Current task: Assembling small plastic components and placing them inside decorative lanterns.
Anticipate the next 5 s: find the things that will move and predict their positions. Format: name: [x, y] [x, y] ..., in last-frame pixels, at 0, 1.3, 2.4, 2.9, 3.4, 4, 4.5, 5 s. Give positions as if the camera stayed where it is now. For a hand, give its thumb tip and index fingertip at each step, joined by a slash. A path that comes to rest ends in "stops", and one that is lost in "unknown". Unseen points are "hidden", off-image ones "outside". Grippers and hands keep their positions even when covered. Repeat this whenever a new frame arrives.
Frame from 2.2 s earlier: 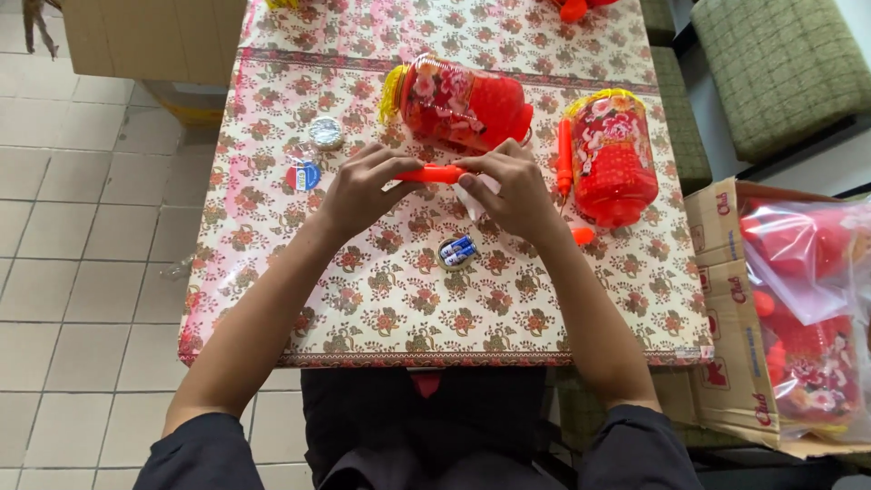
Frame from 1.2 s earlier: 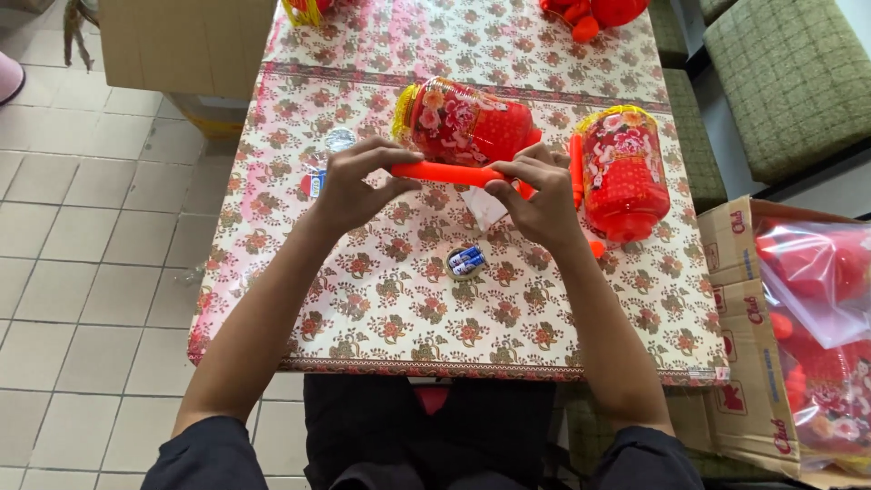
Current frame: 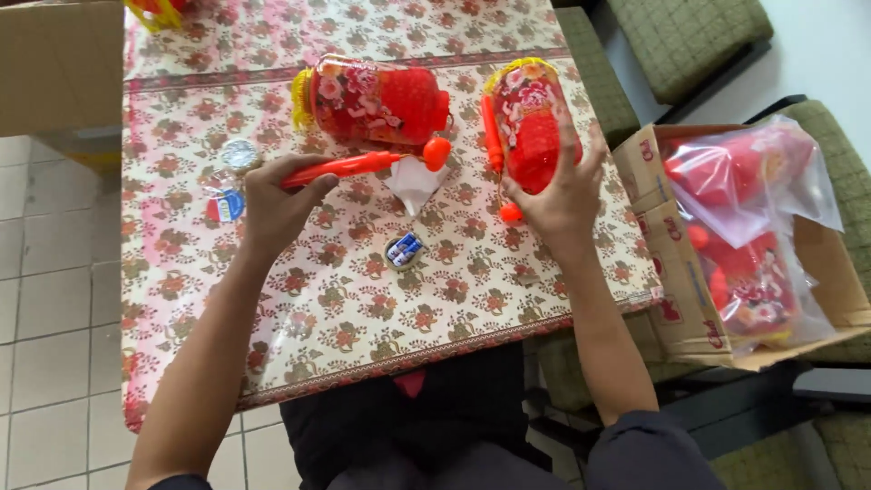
orange lantern handle tube: [333, 169] [325, 166] [354, 193] [354, 187] [367, 192] [360, 211] [363, 214] [356, 201]
orange handle cap with wire: [388, 159] [376, 155] [403, 187] [405, 182] [406, 184] [393, 200] [392, 202] [397, 197]
red floral plastic lantern: [532, 122] [545, 57] stops
orange lantern handle tube: [491, 132] [480, 81] [490, 83] stops
left hand: [337, 178]/[330, 158] [325, 172]/[317, 153] [359, 199]/[352, 186] [350, 190]/[339, 174] [367, 204]/[362, 171] [372, 211]/[375, 203] [378, 221]/[377, 195] [349, 195]/[357, 214]
right hand: [501, 178]/[565, 110] [482, 109]/[479, 99] [402, 194]/[403, 181] [405, 191]/[406, 176] [403, 194]/[405, 177] [389, 205]/[390, 195] [392, 201]/[390, 202] [399, 197]/[400, 192]

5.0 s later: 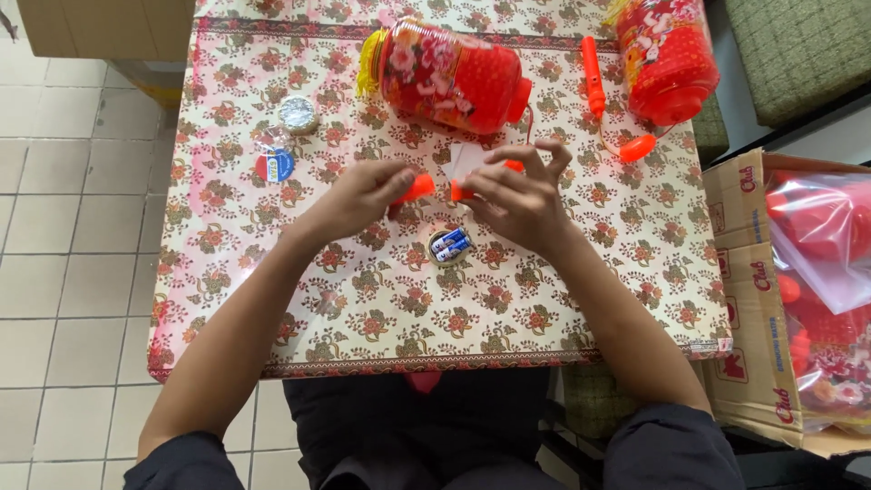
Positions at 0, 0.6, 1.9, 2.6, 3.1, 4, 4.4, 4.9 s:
orange lantern handle tube: [412, 188] [401, 163] [395, 158] [404, 176] [421, 199] [395, 170] [417, 174] [429, 193]
orange handle cap with wire: [459, 192] [451, 193] [479, 162] stops
blue and white battery: [448, 241] [448, 241] [448, 241] [449, 218] [463, 195] hidden hidden hidden
blue and white battery: [452, 249] [452, 249] [452, 249] [452, 249] [452, 249] [444, 247] [450, 236] [476, 179]
left hand: [407, 180]/[411, 201] [407, 165]/[417, 153] [408, 164]/[413, 144] [430, 191]/[424, 157] [449, 213]/[445, 184] [402, 161]/[407, 142] [431, 184]/[426, 156] [447, 204]/[442, 174]
right hand: [461, 191]/[463, 186] [454, 202]/[458, 184] [480, 171]/[482, 149] [456, 220]/[466, 204] [472, 201]/[482, 203] [452, 257]/[451, 228] [456, 240]/[452, 228] [486, 187]/[504, 169]

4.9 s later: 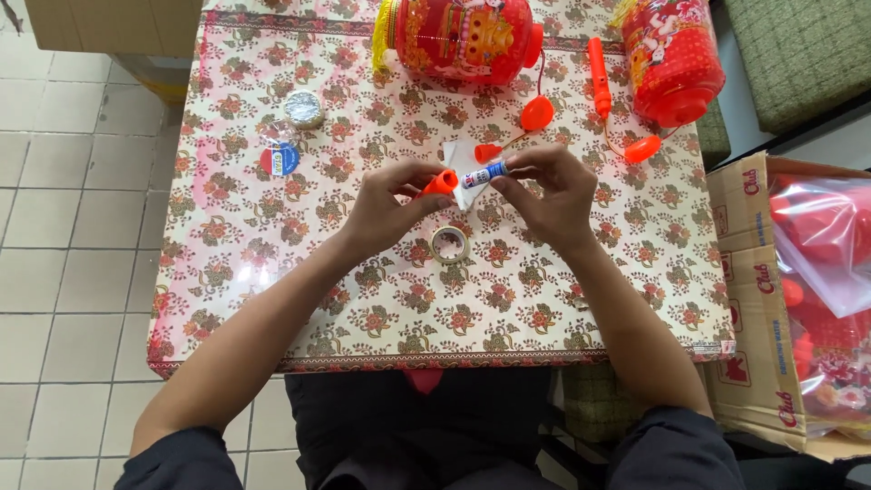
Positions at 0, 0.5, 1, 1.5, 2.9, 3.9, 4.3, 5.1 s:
orange lantern handle tube: [435, 186] [435, 201] [435, 202] [419, 179] [418, 179] [411, 171] [423, 176] [429, 192]
orange handle cap with wire: [486, 152] [486, 152] [486, 152] [489, 151] [483, 167] [475, 172] [473, 177] [465, 187]
blue and white battery: [483, 174] [473, 192] [460, 197] [423, 147] [440, 168] [455, 172] [462, 175] hidden
left hand: [454, 198]/[450, 168] [461, 213]/[461, 184] [462, 214]/[462, 187] [427, 168]/[437, 156] [441, 191]/[418, 172] [432, 187]/[428, 162] [431, 187]/[435, 169] [443, 199]/[438, 189]
right hand: [494, 182]/[512, 163] [481, 193]/[493, 186] [462, 203]/[464, 200] [521, 147]/[510, 141] [485, 171]/[480, 158] [477, 177]/[478, 165] [475, 183]/[477, 175] [466, 190]/[468, 190]

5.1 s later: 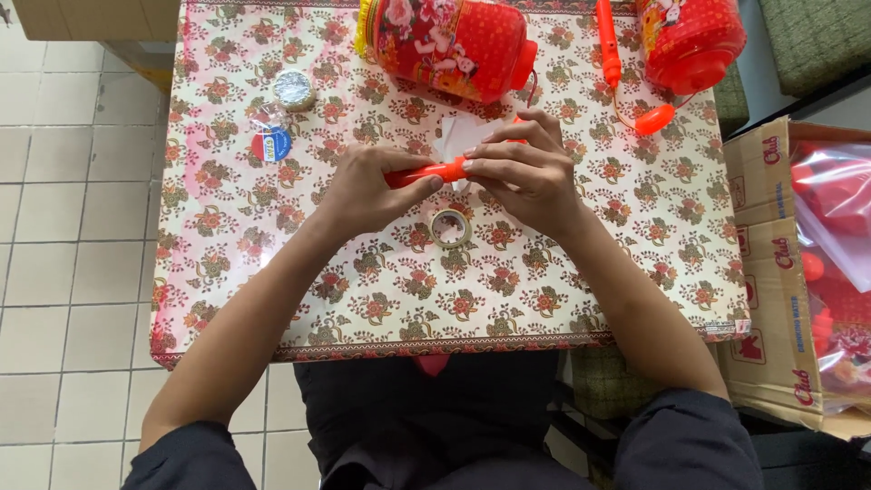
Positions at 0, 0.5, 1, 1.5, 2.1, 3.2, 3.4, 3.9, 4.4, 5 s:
orange lantern handle tube: [425, 174] [425, 172] [432, 173] [429, 143] [439, 130] [439, 136] [444, 134] [442, 138] [445, 136] [437, 135]
orange handle cap with wire: [463, 167] [463, 168] [468, 169] [481, 149] [498, 138] stops
left hand: [440, 181]/[435, 170] [439, 181]/[434, 166] [443, 186]/[439, 165] [389, 115]/[412, 109] [405, 138]/[399, 90] [391, 112]/[404, 125] [401, 122]/[406, 117] [392, 113]/[405, 98] [403, 127]/[406, 118] [382, 108]/[401, 116]
right hand: [463, 170]/[465, 171] [461, 176]/[464, 170] [466, 173]/[469, 157] [481, 153]/[484, 135] [506, 135]/[502, 122] [501, 140]/[501, 122] [501, 138]/[502, 122] stops

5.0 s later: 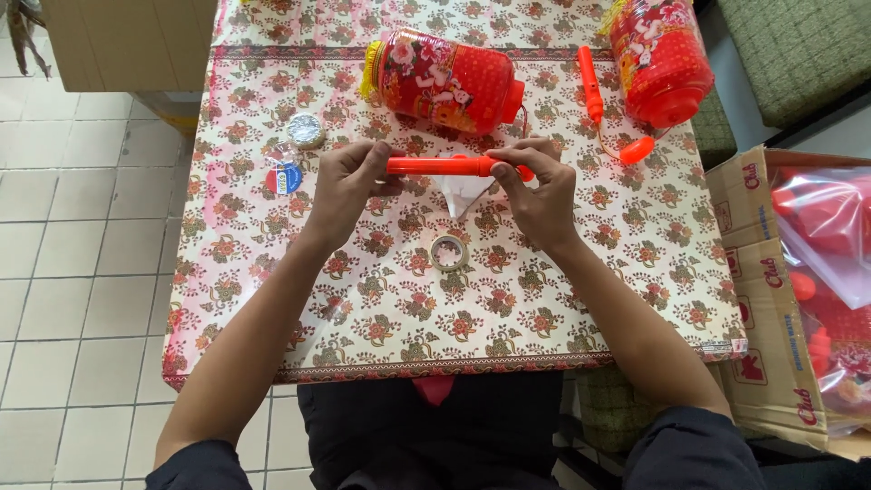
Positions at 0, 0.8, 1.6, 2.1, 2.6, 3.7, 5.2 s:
orange lantern handle tube: [434, 166] [435, 164] [442, 167] [436, 169] [436, 163] [442, 178] [425, 199]
orange handle cap with wire: [489, 166] [489, 163] [489, 164] [487, 168] [483, 164] [488, 175] [465, 197]
left hand: [384, 143]/[401, 150] [384, 140]/[403, 157] [406, 159]/[407, 146] [407, 168]/[408, 159] [392, 149]/[407, 150] [408, 173]/[405, 174] [427, 208]/[428, 195]
right hand: [496, 163]/[493, 153] [497, 162]/[495, 152] [496, 162]/[492, 150] [494, 166]/[493, 156] [488, 170]/[490, 154] [479, 182]/[484, 162] [481, 132]/[512, 58]

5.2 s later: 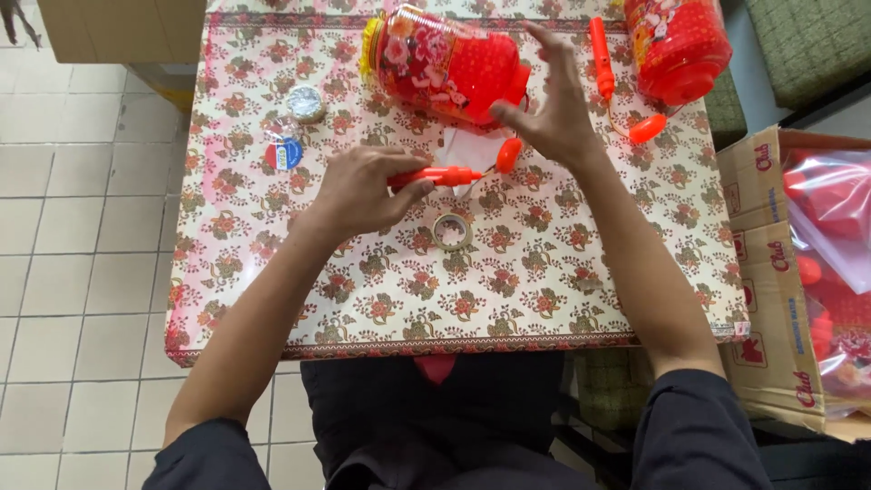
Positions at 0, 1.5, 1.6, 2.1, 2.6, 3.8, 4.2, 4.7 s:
red floral plastic lantern: [449, 68] [511, 25] [489, 33] [469, 70] [472, 85] [481, 81] stops
left hand: [432, 186]/[433, 173] [432, 183]/[430, 166] [432, 183]/[430, 166] [434, 186]/[428, 170] [441, 201]/[437, 188] stops
right hand: [489, 108]/[524, 28] [600, 31]/[541, 20] [559, 57]/[546, 26] [482, 130]/[535, 53] [478, 139]/[529, 58] [455, 195]/[465, 182] [452, 199]/[463, 185] [451, 202]/[460, 183]

